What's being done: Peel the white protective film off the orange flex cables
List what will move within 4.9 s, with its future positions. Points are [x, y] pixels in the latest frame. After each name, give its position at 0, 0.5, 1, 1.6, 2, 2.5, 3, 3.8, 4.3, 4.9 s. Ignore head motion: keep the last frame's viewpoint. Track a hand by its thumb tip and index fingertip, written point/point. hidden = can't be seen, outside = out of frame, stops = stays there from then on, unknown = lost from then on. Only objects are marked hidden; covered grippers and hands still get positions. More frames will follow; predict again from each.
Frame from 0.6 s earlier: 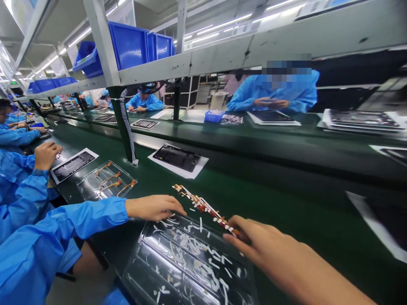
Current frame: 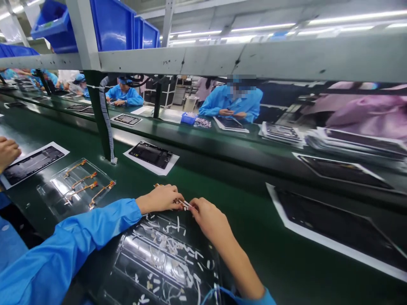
orange flex cable: [186, 204] [188, 201] [187, 202] [195, 197] [194, 194] [203, 194] [197, 200] [191, 203] [191, 202] [189, 204]
left hand: [183, 207]/[183, 200] [180, 203]/[179, 194] [178, 204]/[178, 198] [193, 195]/[193, 193] [190, 191]/[188, 194] [185, 190]/[186, 179] [193, 194]/[194, 194] [188, 190]/[190, 191] [190, 195]/[190, 196] [188, 193]/[187, 195]
right hand: [192, 207]/[190, 210] [195, 199]/[194, 200] [194, 201]/[193, 207] [196, 196]/[196, 200] [194, 197]/[193, 197] [202, 192]/[200, 193] [195, 193]/[192, 195] [194, 196]/[190, 197] [192, 198]/[190, 200] [191, 200]/[189, 201]

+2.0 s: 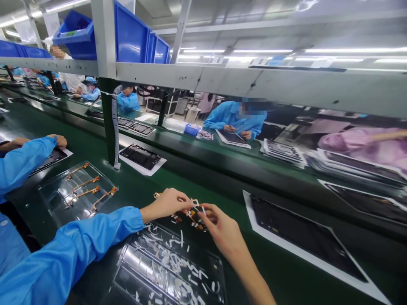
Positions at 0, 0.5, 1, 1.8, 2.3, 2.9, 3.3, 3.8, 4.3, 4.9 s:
orange flex cable: [199, 208] [208, 209] [203, 216] [197, 218] [197, 217] [195, 220] [206, 214] [203, 212] [206, 217] [197, 218]
left hand: [195, 205]/[193, 208] [190, 204]/[190, 192] [199, 208]/[199, 208] [194, 205]/[195, 205] [196, 210]/[195, 210] [194, 208]/[193, 209] [198, 209]/[199, 207] [199, 209]/[201, 209] [199, 210]/[200, 212] [196, 215]/[192, 216]
right hand: [199, 211]/[197, 211] [208, 207]/[204, 208] [201, 208]/[197, 210] [200, 211]/[196, 211] [199, 214]/[196, 215] [197, 215]/[196, 217] [206, 209]/[204, 214] [204, 212]/[201, 215] [205, 212]/[201, 215] [200, 218]/[197, 219]

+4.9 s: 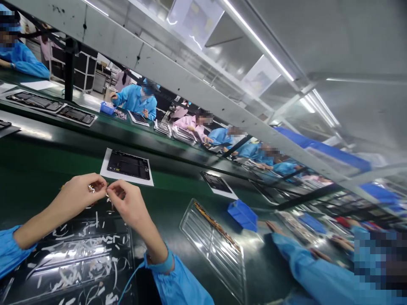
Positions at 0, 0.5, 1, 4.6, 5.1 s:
orange flex cable: [107, 191] [108, 194] [110, 193] [114, 196] [117, 196]

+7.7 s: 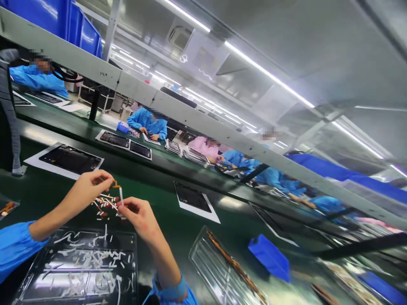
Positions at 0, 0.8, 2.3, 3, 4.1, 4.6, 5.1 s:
orange flex cable: [120, 192] [119, 208] [115, 204] [120, 208] [123, 205] stops
left hand: [114, 180]/[113, 184] [120, 201]/[121, 205] [107, 189]/[106, 192] [120, 204]/[124, 198] [122, 207]/[121, 210] [121, 205]/[120, 209] [121, 205]/[118, 212]
right hand: [116, 206]/[115, 207] [119, 206]/[116, 208] [119, 206]/[118, 212] [122, 206]/[127, 184] [128, 204]/[124, 192] [127, 204]/[124, 208] [128, 201]/[126, 207]

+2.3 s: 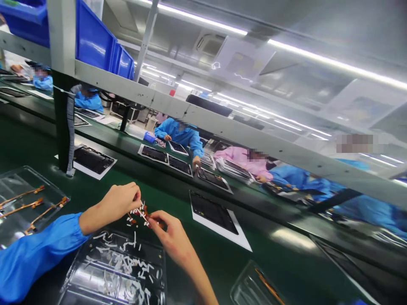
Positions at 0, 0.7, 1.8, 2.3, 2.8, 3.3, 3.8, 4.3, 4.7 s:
orange flex cable: [144, 214] [149, 219] [153, 217] [152, 217] [151, 214] [150, 208] [154, 205] [150, 213] [151, 213]
left hand: [137, 198]/[136, 201] [150, 215]/[154, 209] [152, 219]/[151, 221] [151, 217]/[149, 220] [150, 216]/[147, 224] [151, 207]/[150, 214] [155, 205]/[153, 211] [151, 217]/[150, 216] [149, 218]/[152, 214]
right hand: [149, 217]/[147, 224] [152, 217]/[156, 195] [158, 217]/[153, 203] [157, 217]/[153, 220] [157, 214]/[155, 219] [155, 217]/[151, 222] [159, 211]/[156, 209] [154, 212]/[153, 218] [156, 213]/[154, 218]

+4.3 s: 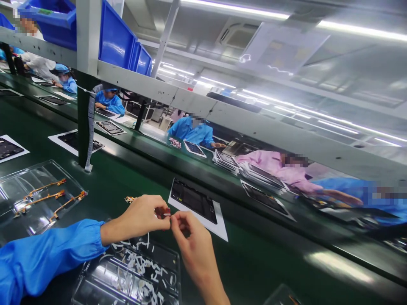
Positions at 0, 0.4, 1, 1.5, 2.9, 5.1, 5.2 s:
orange flex cable: [167, 215] [169, 216] [169, 215] [165, 218] [171, 215] [130, 218] [101, 222]
left hand: [168, 220]/[168, 219] [167, 220]/[170, 217] [166, 219]/[170, 216] [166, 221]/[167, 219] [167, 213]/[169, 215] [131, 232]/[124, 228] [101, 231]/[96, 228]

